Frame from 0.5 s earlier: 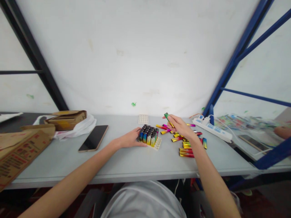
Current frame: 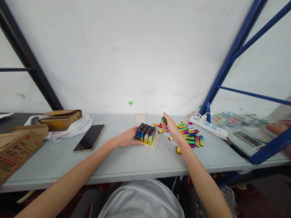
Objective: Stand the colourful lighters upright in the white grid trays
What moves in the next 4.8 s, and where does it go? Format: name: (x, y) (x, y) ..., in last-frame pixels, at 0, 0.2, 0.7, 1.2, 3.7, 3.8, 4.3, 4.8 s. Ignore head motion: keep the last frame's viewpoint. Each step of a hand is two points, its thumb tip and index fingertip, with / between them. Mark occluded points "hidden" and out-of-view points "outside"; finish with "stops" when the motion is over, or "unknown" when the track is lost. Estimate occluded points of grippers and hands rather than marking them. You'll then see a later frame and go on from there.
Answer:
green and gold lighter: (165, 121) (164, 122) (164, 122) (164, 123) (158, 133) stops
red and gold lighter: (157, 125) (157, 125) (157, 125) (157, 125) (159, 126) (159, 122) (167, 122) (166, 120)
right hand: (163, 111)/(166, 124) (162, 115)/(164, 125) (162, 116)/(163, 125) (160, 117)/(158, 121) (159, 127)/(159, 126) (160, 124)/(159, 124) (165, 116)/(167, 121) (162, 115)/(163, 123)

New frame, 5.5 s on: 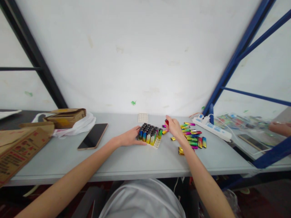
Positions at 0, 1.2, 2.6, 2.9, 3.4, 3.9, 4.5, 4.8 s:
red and gold lighter: (167, 122) (161, 134) stops
magenta and gold lighter: (164, 126) hidden (166, 127) (171, 119) (170, 118) (170, 122) stops
right hand: (166, 116)/(167, 127) (160, 131)/(163, 131) (167, 127)/(165, 126) (168, 120)/(167, 118) (164, 117)/(165, 120) (162, 119)/(167, 127) (163, 120)/(166, 127) (163, 117)/(164, 124)

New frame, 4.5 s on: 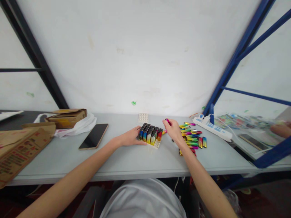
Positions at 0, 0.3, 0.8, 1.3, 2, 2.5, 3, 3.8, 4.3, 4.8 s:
magenta and gold lighter: (169, 122) (169, 121) (159, 133) (159, 138) stops
magenta and gold lighter: (165, 132) (165, 132) (165, 132) (165, 132) (165, 132) (166, 129) (169, 121) (171, 120) stops
right hand: (163, 120)/(167, 127) (163, 117)/(165, 124) (157, 130)/(158, 131) (159, 135)/(160, 134) (168, 126)/(166, 125) (165, 130)/(166, 128) (165, 118)/(163, 118) (168, 114)/(168, 121) (163, 118)/(168, 126) (166, 119)/(170, 126)

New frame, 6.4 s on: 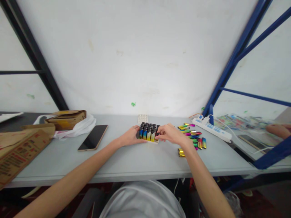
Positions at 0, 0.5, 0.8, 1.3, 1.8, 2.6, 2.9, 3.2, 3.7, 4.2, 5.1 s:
magenta and gold lighter: hidden hidden (173, 130) (171, 128) (166, 125) (170, 121) (166, 126) (167, 124) (167, 123) (159, 132) (157, 136)
right hand: (156, 138)/(159, 139) (157, 138)/(166, 142) (176, 127)/(172, 125) (167, 129)/(170, 129) (165, 127)/(164, 119) (169, 114)/(167, 124) (163, 117)/(166, 129) (165, 115)/(167, 127) (166, 116)/(165, 127) (157, 130)/(158, 130) (159, 135)/(161, 136)

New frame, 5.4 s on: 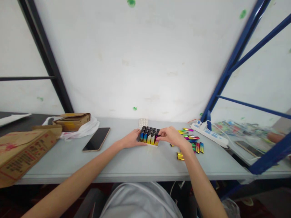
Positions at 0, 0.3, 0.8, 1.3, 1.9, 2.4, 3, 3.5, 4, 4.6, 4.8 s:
white grid tray filled with lighters: (149, 137) (149, 138) (149, 138) (160, 128) (161, 122) stops
white grid tray: (143, 122) (143, 122) (143, 122) (143, 122) (145, 121) (151, 139) (154, 139) (161, 142) stops
magenta and gold lighter: (157, 140) (157, 140) (158, 140) (166, 130) (167, 124) stops
magenta and gold lighter: hidden hidden hidden hidden (186, 129) (186, 129) (187, 130) (172, 125) (163, 125) (166, 128) (166, 127)
left hand: (147, 145)/(147, 134) (147, 146)/(147, 134) (147, 145)/(146, 135) (157, 135)/(154, 131) (152, 130)/(150, 122) (145, 147)/(144, 148) (148, 145)/(146, 136) (155, 149)/(154, 138) stops
right hand: (158, 140)/(159, 140) (158, 142)/(158, 143) (155, 143)/(162, 146) (183, 133)/(184, 133) (191, 130)/(189, 130) (188, 132)/(185, 129) (187, 130)/(186, 131) (169, 121)/(170, 125) (158, 122)/(161, 130) (161, 125)/(163, 132) (160, 123)/(163, 132)

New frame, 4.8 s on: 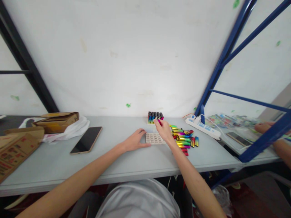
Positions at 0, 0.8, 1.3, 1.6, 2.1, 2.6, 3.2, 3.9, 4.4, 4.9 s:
magenta and gold lighter: (160, 123) (151, 130) (150, 130) stops
green and gold lighter: (173, 126) (173, 126) (173, 126) (173, 126) (173, 126) (172, 126) (166, 120) (162, 123) (159, 125) hidden
right hand: (154, 119)/(158, 128) (147, 127)/(152, 132) (148, 132)/(150, 133) (149, 134)/(150, 133) (178, 130)/(174, 127) (178, 130)/(176, 129) (165, 117)/(165, 120) unknown

